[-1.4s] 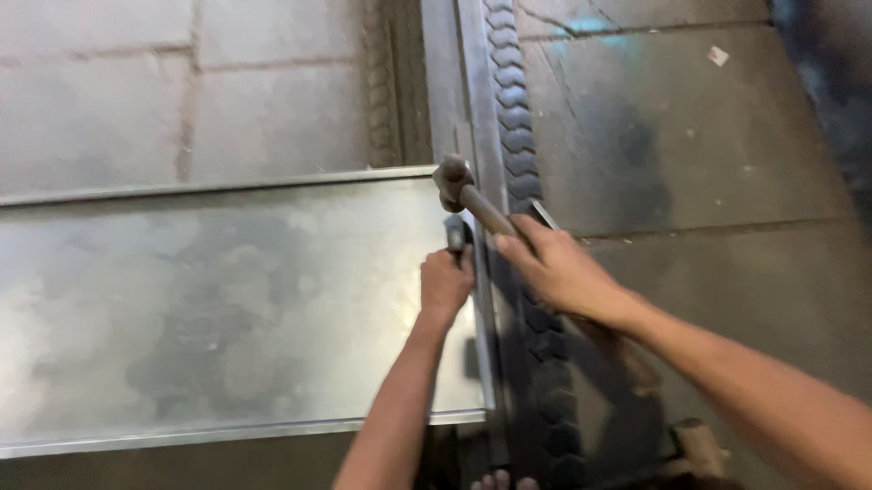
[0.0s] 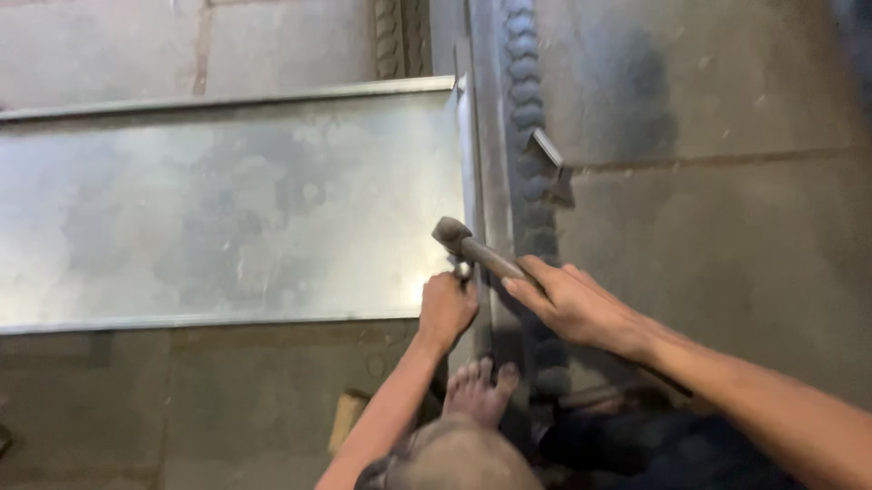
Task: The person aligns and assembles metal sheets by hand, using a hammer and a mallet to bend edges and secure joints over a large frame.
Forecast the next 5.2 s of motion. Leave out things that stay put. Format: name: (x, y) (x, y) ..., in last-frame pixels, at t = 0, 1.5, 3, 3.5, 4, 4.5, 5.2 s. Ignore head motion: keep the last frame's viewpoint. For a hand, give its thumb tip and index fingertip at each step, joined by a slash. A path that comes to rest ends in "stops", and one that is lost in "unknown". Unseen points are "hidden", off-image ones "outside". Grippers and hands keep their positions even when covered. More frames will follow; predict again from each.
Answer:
sheet metal tray panel: (225, 211) (225, 211) (285, 211) (313, 207) stops
ball-peen hammer: (507, 269) (510, 89) (494, 396) (494, 396) (511, 367) (579, 373) hidden
wooden mallet: (666, 394) (666, 394) (666, 394) (666, 394) (666, 394) (666, 394) (679, 371)
wide flared steel chisel: (463, 272) (448, 109) (371, 352) (361, 281) (422, 249) (457, 250) (452, 238)
left hand: (470, 284)/(464, 289) (459, 116)/(453, 136) (393, 338)/(389, 365) (388, 304)/(393, 278) (461, 266)/(466, 253) (494, 266)/(503, 244) (440, 217)/(426, 219)
right hand: (505, 285)/(516, 283) (524, 125)/(524, 146) (530, 244)/(541, 247) (505, 291)/(509, 302) (510, 365)/(526, 366) (561, 320)/(566, 331) (643, 350)/(646, 365)

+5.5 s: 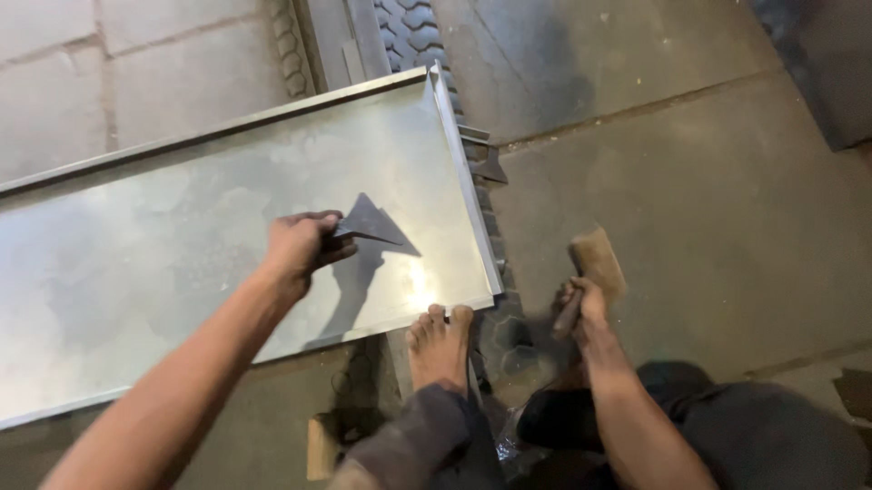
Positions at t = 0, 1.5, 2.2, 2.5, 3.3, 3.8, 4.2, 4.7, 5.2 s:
wooden mallet: (590, 276) (509, 92) (535, 123) (537, 204) (605, 237) (595, 104) (511, 40) (525, 66) (528, 274)
wide flared steel chisel: (361, 225) (414, 100) (422, 145) (430, 191) (435, 228) (420, 135) (403, 117) (398, 113) (440, 248)
left hand: (330, 219)/(339, 219) (414, 107)/(408, 93) (427, 158)/(420, 149) (433, 206)/(428, 192) (441, 240)/(440, 217) (419, 155)/(420, 133) (402, 122)/(401, 104) (405, 126)/(397, 110) (444, 259)/(442, 235)
right hand: (575, 277)/(570, 282) (531, 153)/(511, 172) (580, 163)/(558, 201) (585, 243)/(553, 268) (568, 308)/(530, 331) (531, 176)/(510, 190) (486, 123)/(471, 146) (502, 146)/(493, 161) (518, 333)/(503, 347)

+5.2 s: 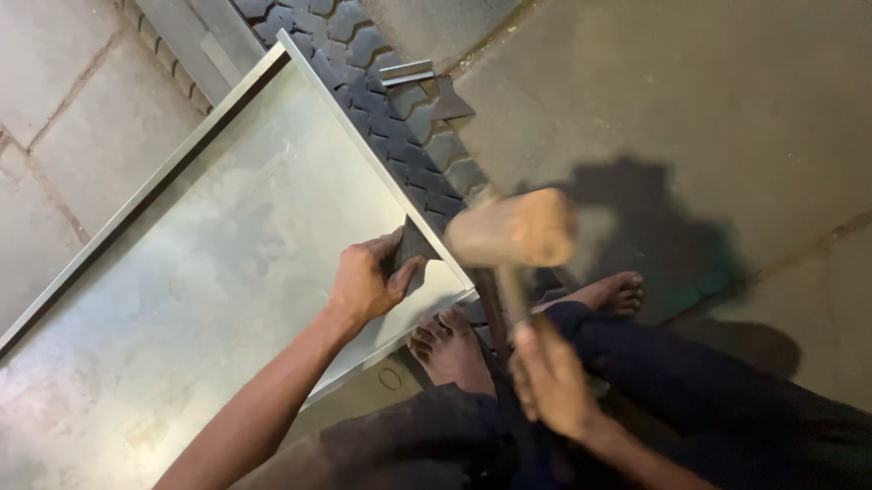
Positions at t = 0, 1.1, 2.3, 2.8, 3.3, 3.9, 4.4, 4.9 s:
wooden mallet: (512, 259) (354, 18) (433, 25) (411, 79) (416, 107) (446, 134) (465, 164) (539, 153)
wide flared steel chisel: (409, 248) (288, 88) (309, 112) (319, 134) (334, 145) (358, 177) (377, 197) (403, 235)
left hand: (417, 261)/(406, 229) (293, 102)/(282, 76) (317, 127)/(309, 109) (332, 133)/(322, 111) (346, 156)/(338, 131) (364, 184)/(353, 160) (391, 218)/(382, 201) (409, 246)/(391, 216)
right hand: (528, 321)/(517, 336) (381, 43)/(375, 27) (441, 86)/(431, 105) (438, 99)/(426, 104) (454, 129)/(443, 124) (494, 166)/(475, 155) (512, 194)/(507, 205) (548, 220)/(534, 216)

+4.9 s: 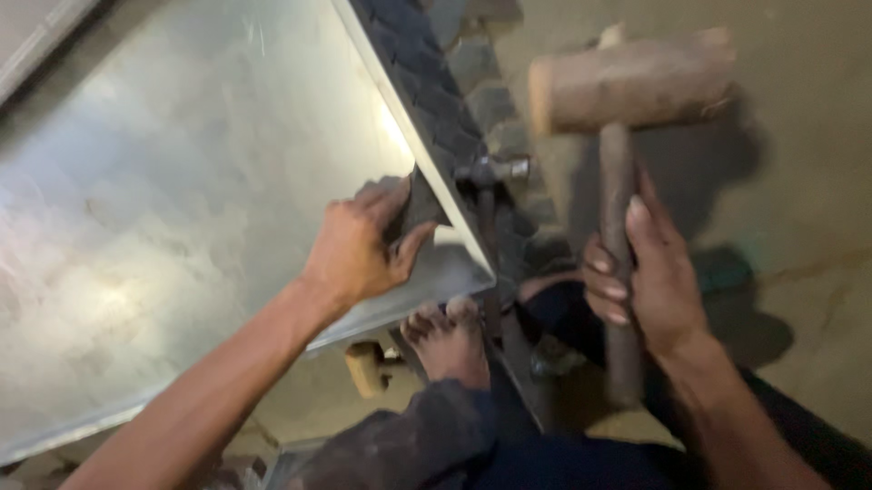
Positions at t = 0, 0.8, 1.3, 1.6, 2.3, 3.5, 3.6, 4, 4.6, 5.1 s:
wooden mallet: (620, 129) (596, 207) (589, 266) (601, 243) (571, 159) (495, 59) (548, 8) outside outside (592, 114)
wide flared steel chisel: (418, 211) (442, 251) (444, 257) (434, 236) (398, 188) (325, 51) (319, 38) outside outside (279, 287)
left hand: (425, 227)/(406, 180) (451, 270)/(430, 218) (453, 270)/(432, 222) (446, 255)/(426, 206) (413, 206)/(395, 154) (341, 80)/(327, 28) (335, 71)/(323, 18) outside outside (273, 286)/(248, 282)
right hand: (610, 227)/(586, 209) (612, 294)/(584, 266) (607, 344)/(608, 290) (603, 316)/(599, 270) (593, 241)/(584, 201) (534, 121)/(521, 80) (538, 92)/(523, 55) (505, 35)/(490, 21) outside (599, 161)/(588, 115)

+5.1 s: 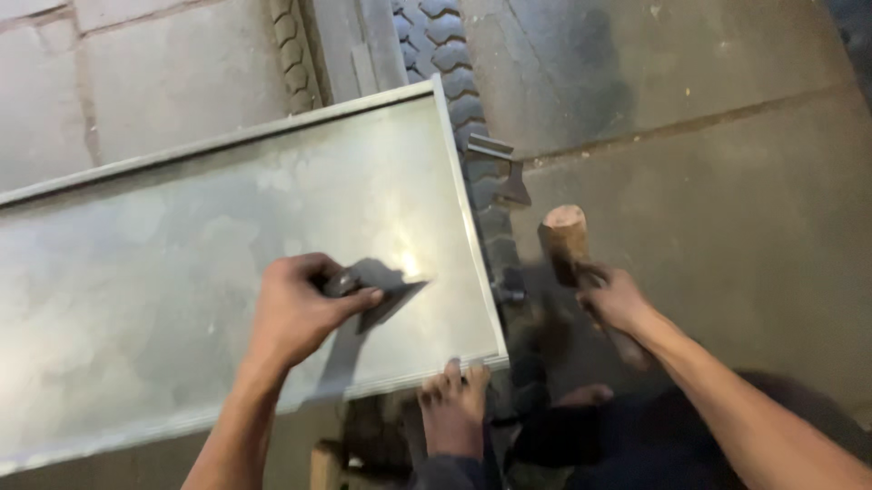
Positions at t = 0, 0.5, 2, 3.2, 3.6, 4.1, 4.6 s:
sheet metal tray panel: (238, 272) (238, 272) (186, 301) (165, 301) (193, 288) stops
ball-peen hammer: (515, 316) hidden hidden (520, 302) (380, 223) (376, 140) (359, 108)
wooden mallet: (572, 256) (526, 204) stops
wide flared steel chisel: (375, 295) (412, 395) hidden (226, 330) stops
left hand: (366, 296)/(342, 293) (435, 411)/(410, 398) (270, 373)/(265, 400) (423, 271)/(410, 280) (419, 272)/(406, 277) (440, 289)/(425, 270) (432, 288)/(410, 268)
right hand: (578, 284)/(570, 255) (544, 293)/(538, 271) (450, 243)/(455, 207) (521, 291)/(524, 302) (422, 229)/(417, 190) (397, 146)/(392, 119) (378, 142)/(368, 111)

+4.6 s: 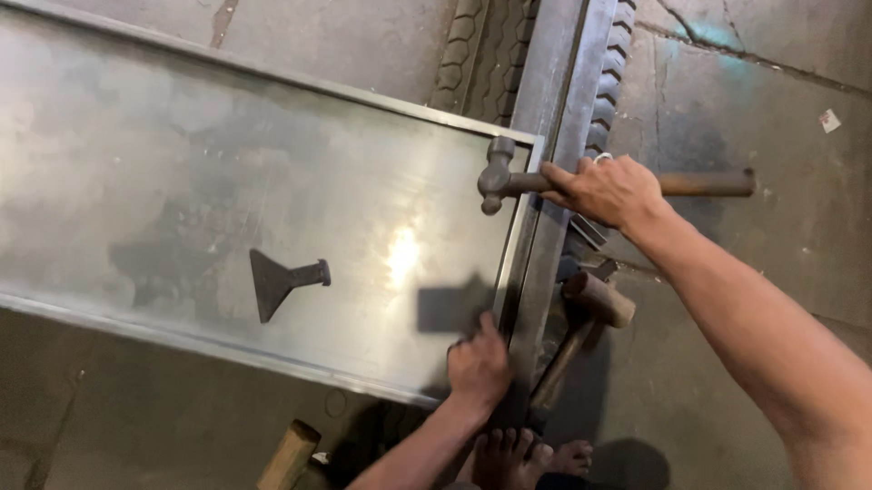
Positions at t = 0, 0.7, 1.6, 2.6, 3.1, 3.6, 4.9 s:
ball-peen hammer: (572, 184) (726, 248) (544, 191) (763, 361) (752, 355) (743, 350) (761, 203)
wooden mallet: (590, 313) (590, 313) hidden (570, 310) (548, 353) (548, 353) hidden
small flared steel chisel: (604, 269) (604, 269) (604, 269) (604, 269) (604, 269) hidden (497, 195)
left hand: (491, 350)/(481, 320) (488, 347)/(474, 335) (485, 354)/(472, 342) (612, 324)/(598, 315) (560, 230)/(539, 260) (556, 209)/(543, 217) (505, 185)/(492, 188)
right hand: (539, 207)/(540, 174) (709, 259)/(716, 237) (556, 203)/(527, 169) (766, 384)/(780, 390) (753, 378)/(762, 383) (742, 360)/(753, 368) (777, 218)/(775, 216)

